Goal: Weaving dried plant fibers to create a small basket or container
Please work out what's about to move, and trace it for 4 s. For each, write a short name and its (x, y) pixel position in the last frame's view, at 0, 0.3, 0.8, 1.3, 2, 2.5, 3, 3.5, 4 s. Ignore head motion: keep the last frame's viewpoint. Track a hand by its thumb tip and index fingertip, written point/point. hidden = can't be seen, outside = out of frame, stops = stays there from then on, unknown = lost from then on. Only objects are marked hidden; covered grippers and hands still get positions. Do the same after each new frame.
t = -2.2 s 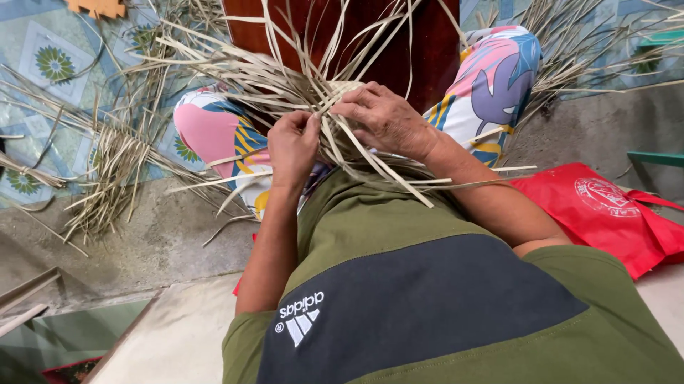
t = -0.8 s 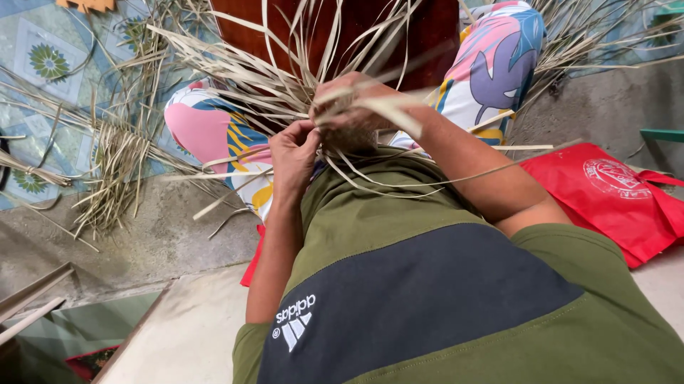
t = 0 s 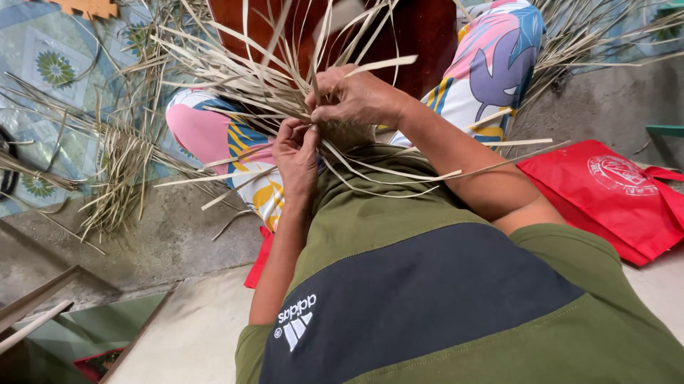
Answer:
left hand: (316, 125)/(311, 125) (332, 129)/(330, 132) (315, 122)/(325, 131) (324, 128)/(325, 140) (322, 121)/(317, 122) (313, 120)/(315, 146) (325, 125)/(325, 142) (321, 124)/(318, 115) (323, 121)/(321, 116)
right hand: (314, 117)/(312, 113) (305, 112)/(304, 107) (329, 139)/(332, 141) (314, 116)/(309, 109) (318, 115)/(315, 112) (316, 114)/(308, 110) (301, 106)/(288, 104) (317, 101)/(313, 102) (319, 123)/(319, 118)

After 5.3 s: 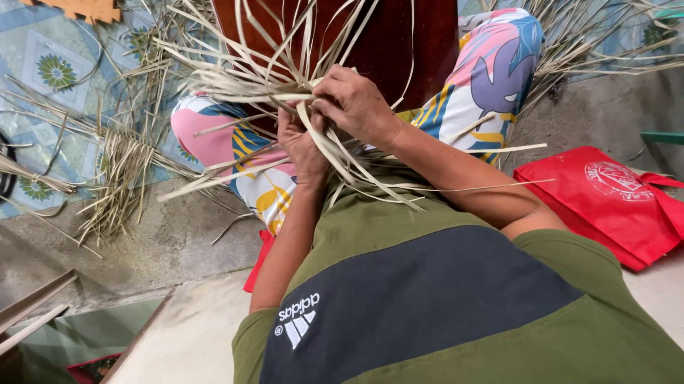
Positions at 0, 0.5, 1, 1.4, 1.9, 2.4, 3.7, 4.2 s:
partly woven straw basket with loose strands: (333, 109) (338, 107) (332, 101) (338, 100) (338, 116) (346, 124) stops
left hand: (318, 107)/(307, 102) (301, 111)/(303, 108) (296, 128)/(294, 118) (308, 108)/(310, 118) (319, 122)/(320, 126) (316, 120)/(318, 115) (319, 124)/(317, 124) (325, 122)/(331, 127)
right hand: (313, 102)/(313, 98) (295, 175)/(278, 170) (356, 84)/(328, 81) (338, 103)/(321, 100) (314, 119)/(317, 112) (317, 110)/(316, 106) (320, 119)/(318, 116) (309, 109)/(300, 107)

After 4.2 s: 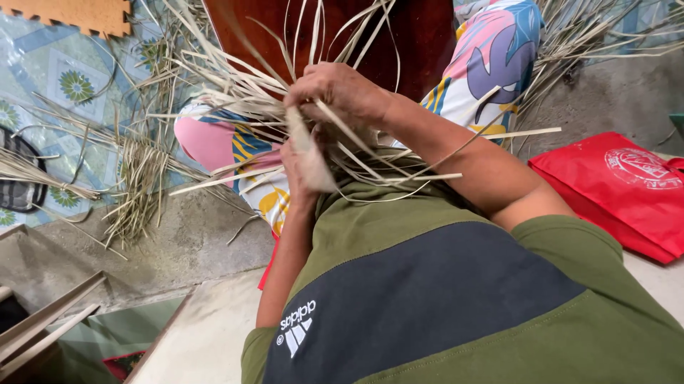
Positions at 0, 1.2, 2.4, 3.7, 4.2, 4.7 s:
partly woven straw basket with loose strands: (342, 126) (341, 125) (325, 96) (334, 119) (335, 116) (332, 108)
left hand: (316, 125)/(324, 130) (316, 126)/(320, 135) (308, 97)/(308, 105) (318, 112)/(310, 97) (276, 147)/(268, 148) (312, 138)/(309, 130)
right hand: (299, 114)/(289, 112) (278, 77)/(285, 84) (354, 150)/(354, 157) (312, 101)/(314, 98) (279, 154)/(267, 148) (343, 97)/(338, 95)

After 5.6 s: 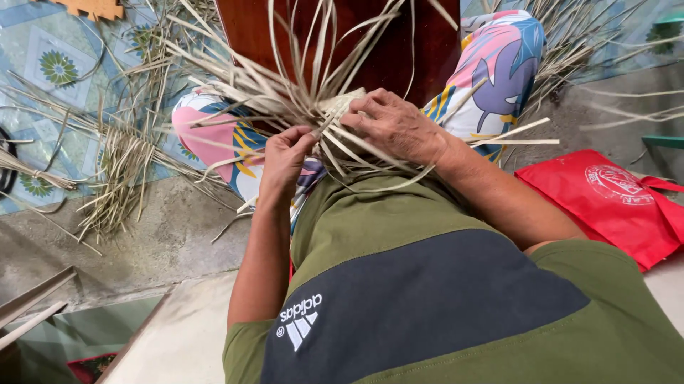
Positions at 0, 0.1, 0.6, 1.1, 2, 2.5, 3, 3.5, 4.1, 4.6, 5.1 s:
partly woven straw basket with loose strands: (340, 115) (335, 110) (337, 115) (342, 124) (349, 124) (351, 121) (352, 116) (356, 122) (353, 113) (357, 124) (358, 115)
left hand: (322, 135)/(324, 135) (324, 138)/(327, 137) (319, 137)/(321, 136) (318, 134)/(318, 126) (327, 124)/(327, 121) (328, 122)/(325, 114) (331, 123)/(333, 126) (332, 123)/(331, 131) (333, 119)/(331, 116) (339, 118)/(340, 125) (334, 121)/(328, 136)
right hand: (352, 130)/(342, 121) (354, 126)/(341, 115) (319, 137)/(314, 133) (312, 121)/(312, 121) (308, 114)/(302, 107) (321, 118)/(321, 116) (341, 131)/(335, 139) (315, 92)/(318, 89) (346, 134)/(341, 132) (328, 117)/(323, 117) (349, 5)/(338, 4)

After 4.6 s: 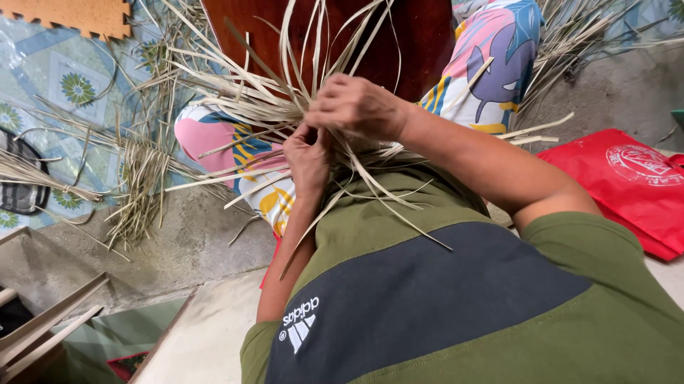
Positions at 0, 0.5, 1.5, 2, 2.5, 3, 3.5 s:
partly woven straw basket with loose strands: (344, 124) (342, 115) (344, 123) (341, 113) (332, 106) (323, 110) (321, 111)
left hand: (327, 118)/(329, 125) (323, 121)/(316, 138) (322, 118)/(326, 132) (318, 125)/(296, 135) (300, 114)/(311, 131) (206, 181)/(255, 136) (300, 125)/(299, 122)
right hand: (313, 119)/(309, 119) (318, 6)/(307, 7) (297, 118)/(301, 122) (295, 180)/(291, 184) (332, 107)/(324, 99) (326, 106)/(318, 97) (327, 114)/(317, 104)

